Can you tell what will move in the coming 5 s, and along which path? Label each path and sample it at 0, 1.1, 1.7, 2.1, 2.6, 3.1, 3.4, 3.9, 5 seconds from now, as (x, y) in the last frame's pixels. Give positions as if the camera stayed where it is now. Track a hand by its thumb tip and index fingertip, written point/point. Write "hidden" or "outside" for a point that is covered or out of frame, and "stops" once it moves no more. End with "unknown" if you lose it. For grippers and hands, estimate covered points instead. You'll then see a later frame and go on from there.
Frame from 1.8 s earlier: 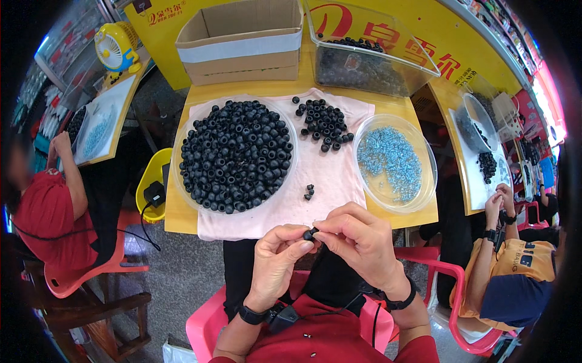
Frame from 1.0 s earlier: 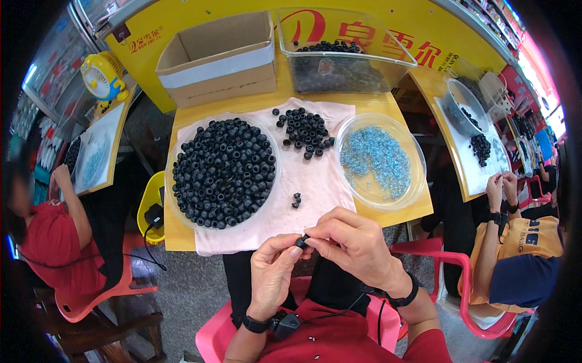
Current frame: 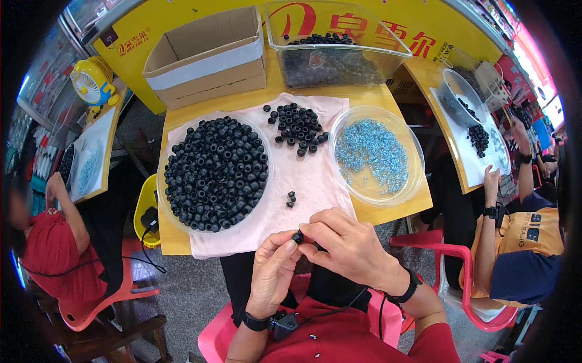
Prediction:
round black plastic shell: (297, 237) (340, 28) hidden hidden hidden hidden hidden hidden hidden
round black plastic shell: hidden hidden hidden (252, 205) (267, 245) (284, 253) (292, 260) (288, 257) (272, 256)
small blue metal spring: hidden hidden hidden hidden hidden (313, 251) (297, 260) hidden (272, 256)
left hand: (288, 244)/(292, 231) (237, 202)/(234, 187) (235, 196)/(230, 189) (251, 215)/(242, 205) (265, 257)/(256, 239) (276, 260)/(277, 242) (286, 268)/(283, 252) (285, 263)/(284, 249) (266, 260)/(268, 251)
right hand: (308, 244)/(309, 231) (342, 34)/(353, 37) (360, 143)/(363, 141) (369, 184)/(374, 181) (371, 184)/(372, 178) (322, 251)/(322, 239) (303, 269)/(299, 256) (298, 265)/(289, 250) (301, 196)/(300, 190)

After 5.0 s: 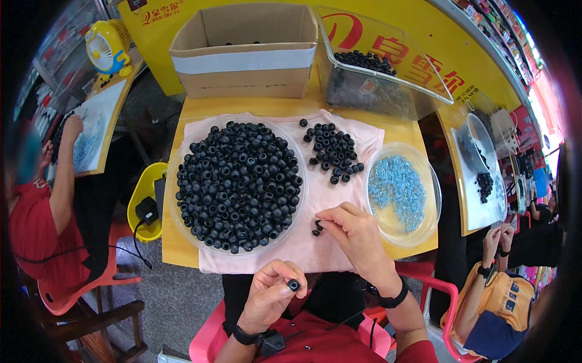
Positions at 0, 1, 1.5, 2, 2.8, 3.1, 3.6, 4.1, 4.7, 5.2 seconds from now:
round black plastic shell: (294, 285) (307, 276) (328, 287) (334, 289) (334, 285) (334, 284) (335, 285) (336, 286) (338, 288) (332, 274)
small black plastic plunger: (318, 222) (343, 255) (341, 287) (343, 288) (347, 280) (345, 281) (342, 283) (342, 283) hidden hidden
small blue metal spring: (294, 285) (307, 276) (329, 286) (331, 286) (335, 285) hidden hidden hidden hidden hidden
left hand: (287, 289)/(290, 279) (302, 281)/(305, 271) (321, 294)/(319, 283) (329, 296)/(326, 285) (327, 293)/(327, 280) (327, 291)/(329, 279) (325, 289)/(326, 280) (327, 291)/(327, 282) (328, 288)/(331, 285) (318, 279)/(325, 272)
right hand: (326, 224)/(326, 218) (346, 261)/(341, 250) (347, 291)/(342, 280) (350, 290)/(345, 282) (355, 280)/(346, 272) (353, 280)/(345, 272) (349, 285)/(342, 273) (350, 285)/(344, 275) (344, 293)/(350, 284) (343, 280)/(351, 271)

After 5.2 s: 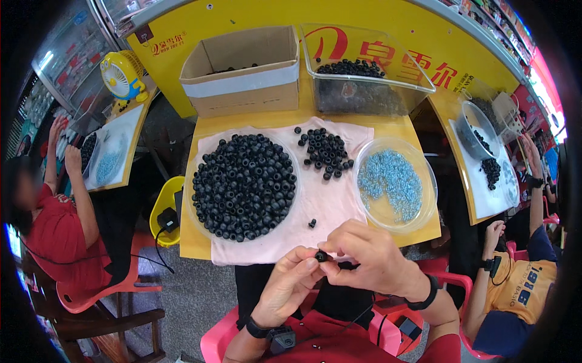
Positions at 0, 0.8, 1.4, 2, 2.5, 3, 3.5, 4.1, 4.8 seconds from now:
round black plastic shell: hidden hidden (264, 233) (321, 259) (319, 254) (316, 253) (315, 252) (309, 250) (305, 248)
left hand: (310, 263)/(316, 255) (250, 233)/(249, 220) (265, 244)/(261, 231) (320, 265)/(320, 253) (317, 258)/(319, 247) (315, 258)/(316, 246) (311, 258)/(312, 244) (302, 254)/(308, 243) (298, 251)/(304, 240)
right hand: (330, 260)/(335, 250) (370, 91)/(378, 82) (371, 210)/(374, 205) (384, 208)/(385, 203) (388, 207)/(389, 201) (385, 212)/(387, 209) (335, 252)/(337, 246) (331, 256)/(340, 250) (331, 256)/(334, 249)

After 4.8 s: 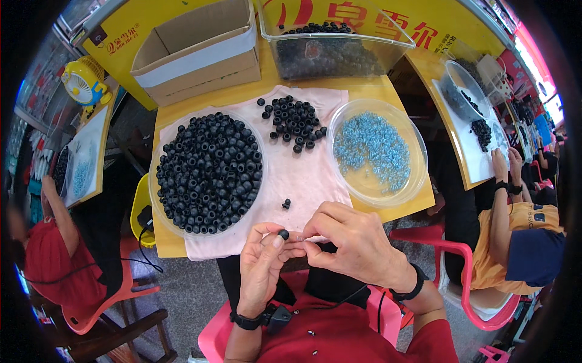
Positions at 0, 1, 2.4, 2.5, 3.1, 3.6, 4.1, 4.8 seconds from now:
round black plastic shell: (283, 234) (295, 240) (281, 232) (279, 233) (276, 239) (285, 245) stops
small black plastic plunger: (287, 201) (287, 201) (299, 199) (302, 198) (302, 200) (288, 242) (285, 244) hidden
small blue metal spring: (303, 238) (299, 238) (281, 232) (280, 233) (276, 239) hidden hidden hidden
left hand: (276, 238)/(281, 225) (292, 247)/(293, 231) (276, 239)/(276, 225) (274, 239)/(274, 227) (270, 245)/(271, 230) (281, 253)/(278, 241) (283, 254)/(282, 243) (282, 254)/(285, 242)
right hand: (312, 241)/(314, 234) (308, 244)/(314, 236) (310, 204)/(309, 199) (313, 206)/(313, 201) (309, 203)/(310, 197) (298, 241)/(297, 233) (299, 247)/(296, 236) (304, 252)/(296, 238)

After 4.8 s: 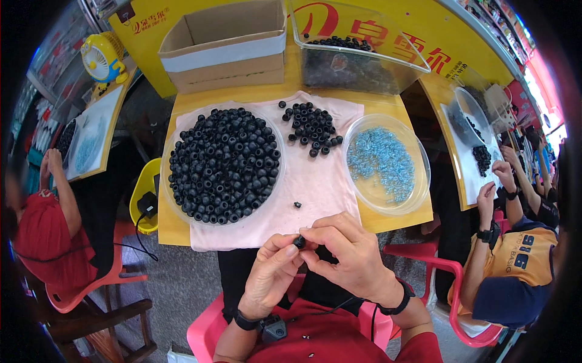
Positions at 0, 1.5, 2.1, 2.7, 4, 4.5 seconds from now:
round black plastic shell: hidden hidden (259, 228) (298, 253) (285, 244) (285, 242)
small blue metal spring: hidden hidden hidden (361, 218) (286, 244) (286, 242)
left hand: (290, 250)/(294, 238) (225, 215)/(219, 205) (251, 235)/(248, 223) (294, 260)/(292, 245) (277, 249)/(282, 237) (279, 249)/(282, 234)
right hand: (313, 250)/(309, 234) (384, 92)/(387, 85) (375, 186)/(380, 184) (366, 222)/(366, 210) (312, 218)/(313, 209) (309, 223)/(307, 214)

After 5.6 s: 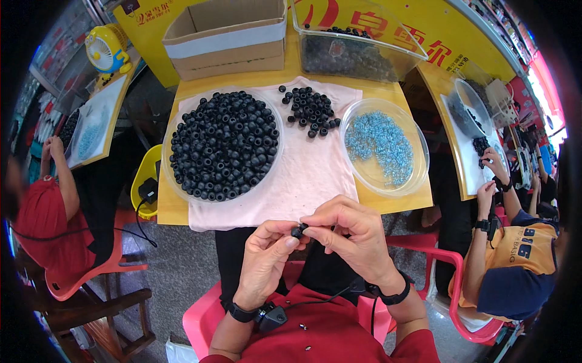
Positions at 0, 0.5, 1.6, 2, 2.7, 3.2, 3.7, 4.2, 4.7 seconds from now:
round black plastic shell: hidden hidden hidden hidden hidden (256, 189) (287, 211) stops
small black plastic plunger: hidden hidden hidden hidden hidden (263, 191) (292, 210) (293, 205) (311, 174)
left hand: (290, 240)/(292, 225) (292, 241)/(298, 228) (241, 185)/(239, 171) (252, 191)/(250, 174) (228, 173)/(227, 164) (249, 194)/(250, 180) (282, 216)/(283, 203) stops
right hand: (311, 232)/(307, 221) (310, 241)/(308, 224) (353, 49)/(362, 49) (368, 32)/(376, 33) (356, 168)/(356, 161) (371, 172)/(373, 167) (316, 208)/(312, 192) (301, 210)/(301, 199) (318, 180)/(319, 173)

